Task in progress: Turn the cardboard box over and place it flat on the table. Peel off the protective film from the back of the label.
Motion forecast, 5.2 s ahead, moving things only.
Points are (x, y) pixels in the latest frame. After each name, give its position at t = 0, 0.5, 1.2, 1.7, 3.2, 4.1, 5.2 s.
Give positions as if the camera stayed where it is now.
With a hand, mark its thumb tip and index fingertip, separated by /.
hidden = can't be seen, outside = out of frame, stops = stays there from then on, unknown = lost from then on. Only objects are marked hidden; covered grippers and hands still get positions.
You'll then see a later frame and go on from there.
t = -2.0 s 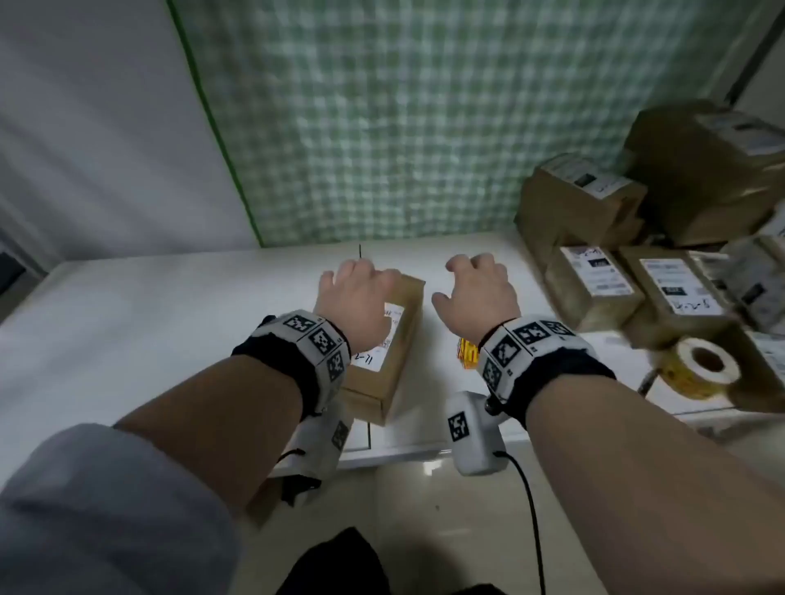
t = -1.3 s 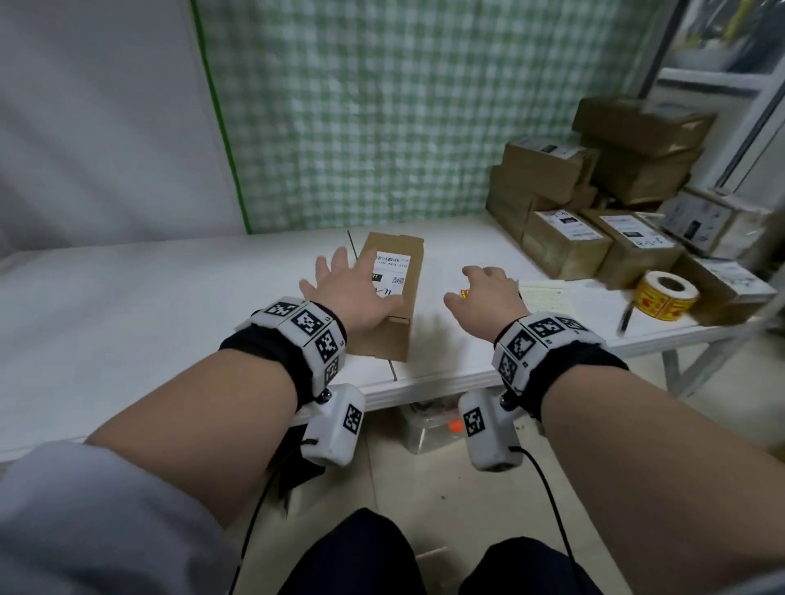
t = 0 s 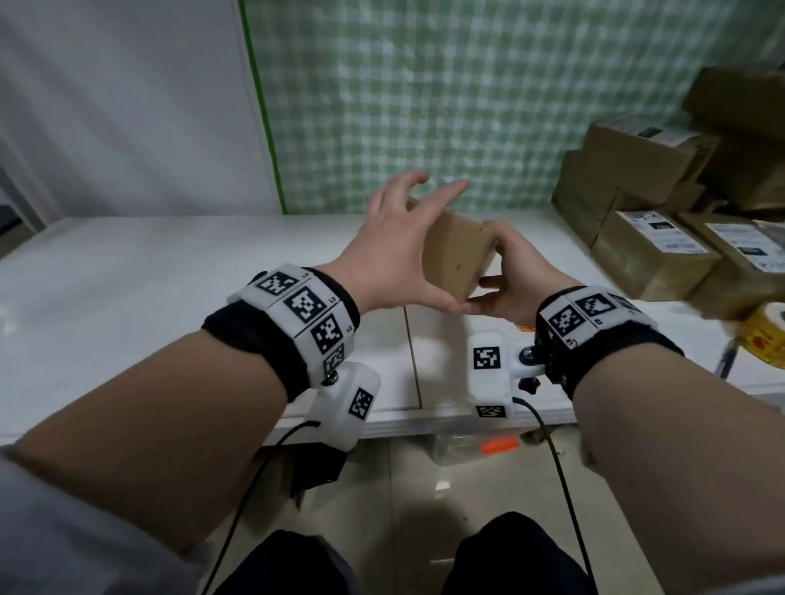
long brown cardboard box: (454, 255) (460, 207) (445, 281) (447, 291) (432, 323) stops
yellow and red fragile label: (525, 328) (525, 328) (525, 328) (530, 314) (436, 281) (452, 304) (449, 293)
left hand: (468, 313)/(463, 185) (399, 267)/(378, 158) (407, 304)/(387, 256) (437, 323)/(403, 285) (423, 287)/(425, 279) (452, 304)/(445, 310) (444, 315)/(444, 320)
right hand: (475, 233)/(460, 247) (536, 200)/(553, 211) (511, 269)/(520, 266) (527, 323)/(548, 324) (455, 300)/(451, 292) (451, 312)/(466, 294) (446, 313)/(466, 292)

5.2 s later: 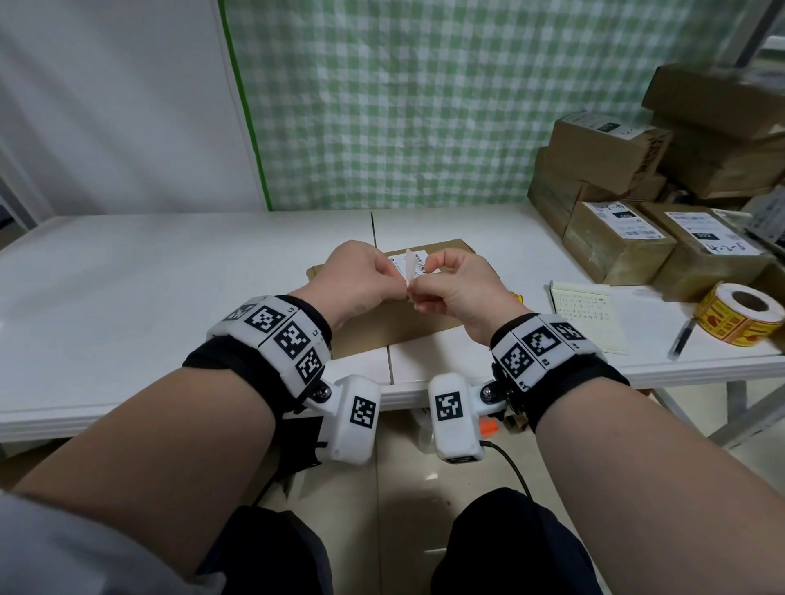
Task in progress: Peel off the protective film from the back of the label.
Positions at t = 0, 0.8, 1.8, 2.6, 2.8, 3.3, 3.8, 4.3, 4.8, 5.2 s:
left hand: (407, 292)/(405, 295) (413, 286)/(410, 290) (402, 286)/(404, 290) (406, 277)/(406, 282) (415, 276)/(412, 280) (419, 275)/(422, 258) (403, 264)/(421, 259) (416, 260)/(416, 259) (414, 267)/(413, 267) (410, 270)/(407, 275)
right hand: (409, 290)/(426, 270) (416, 286)/(428, 265) (412, 285)/(425, 267) (402, 267)/(411, 279) (413, 269)/(413, 276) (420, 259)/(415, 266) (419, 260)/(413, 267) (415, 261)/(418, 264) (412, 270)/(413, 278) (411, 279)/(413, 285)

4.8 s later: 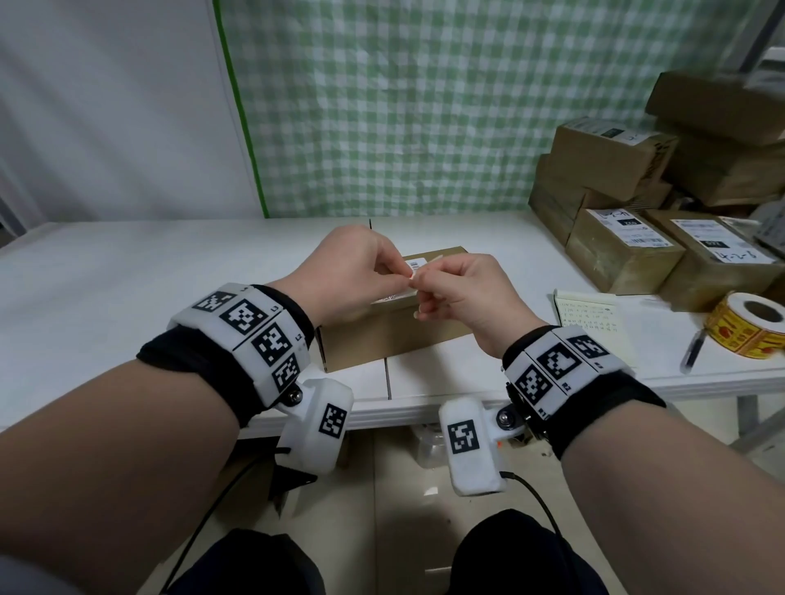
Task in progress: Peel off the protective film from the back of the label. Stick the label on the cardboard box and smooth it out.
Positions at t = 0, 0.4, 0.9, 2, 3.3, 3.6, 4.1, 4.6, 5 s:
yellow and red fragile label: (416, 276) (409, 285) (406, 296) (409, 280) (403, 266) (360, 252) (407, 269) (420, 287) (437, 311)
white label backing film: hidden hidden hidden (413, 269) (427, 256) (493, 283) hidden hidden hidden
left hand: (413, 276)/(412, 276) (408, 279)/(406, 284) (398, 280)/(399, 293) (396, 264)/(403, 272) (397, 244)/(411, 259) (364, 247)/(366, 249) (405, 278)/(404, 270) (429, 296)/(421, 288) (383, 337)/(382, 281)
right hand: (411, 278)/(412, 287) (410, 288)/(412, 294) (407, 285)/(411, 289) (417, 262)/(424, 279) (402, 259)/(408, 263) (477, 273)/(482, 281) (491, 317)/(511, 307) (430, 297)/(433, 301) (446, 300)/(437, 291)

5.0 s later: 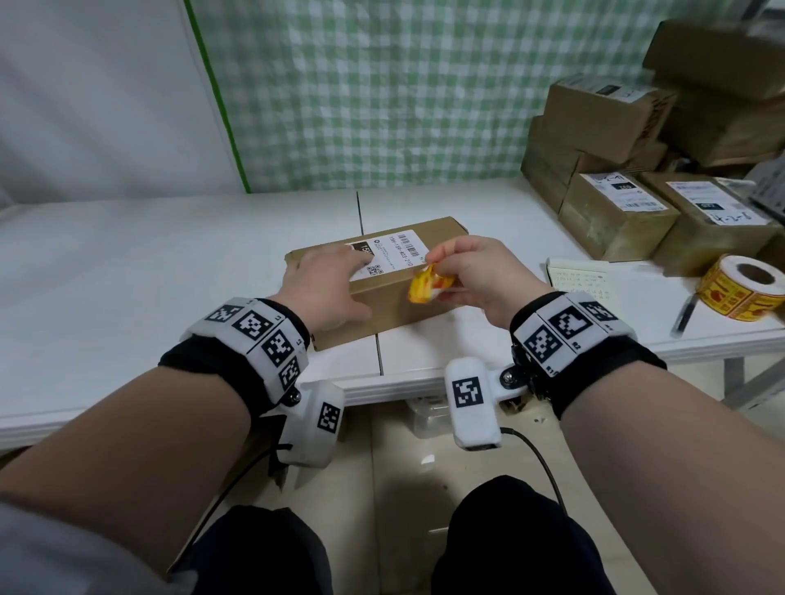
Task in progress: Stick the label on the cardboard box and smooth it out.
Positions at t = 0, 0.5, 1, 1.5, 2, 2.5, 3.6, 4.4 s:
long brown cardboard box: (381, 280) (374, 269) (376, 268) (375, 268) (374, 265) (365, 258) (364, 244) (360, 247)
yellow and red fragile label: (427, 285) (392, 299) (392, 306) (390, 302) (393, 297) (374, 261) (376, 236) (381, 237)
left hand: (373, 314)/(370, 256) (390, 306)/(361, 255) (395, 298)/(365, 254) (384, 288)/(366, 254) (382, 282)/(366, 249) (347, 296)/(341, 220) (327, 296)/(337, 212) (322, 296)/(335, 213)
right hand: (436, 273)/(427, 263) (396, 292)/(404, 274) (403, 292)/(403, 282) (397, 285)/(417, 259) (408, 286)/(429, 240) (394, 242)/(423, 207) (306, 312)/(337, 219) (311, 319)/(346, 221)

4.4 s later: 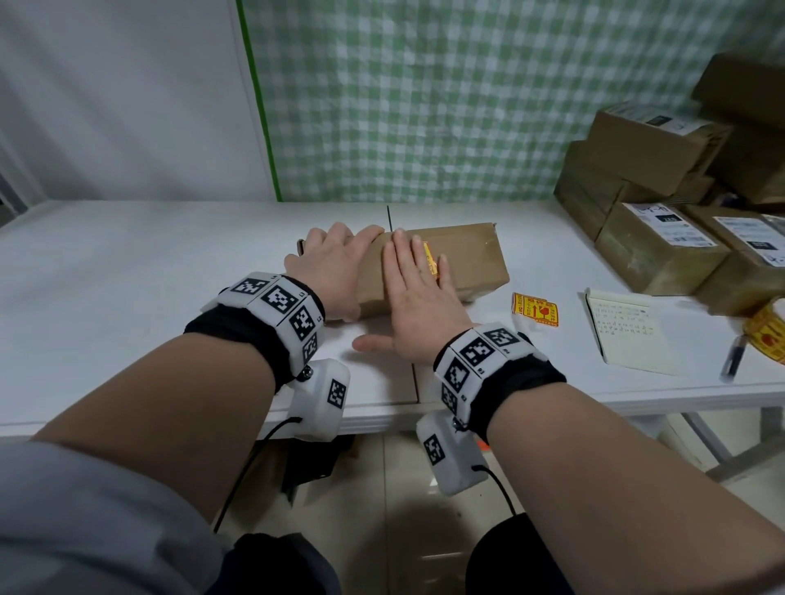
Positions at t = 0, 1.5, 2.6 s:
long brown cardboard box: (407, 270) (393, 263) (386, 203)
yellow and red fragile label: (427, 260) (410, 256) (385, 178)
left hand: (360, 316)/(378, 232) (326, 296)/(342, 231) (354, 236)/(319, 177)
right hand: (350, 340)/(391, 241) (415, 256)/(446, 211) (449, 195)/(464, 182)

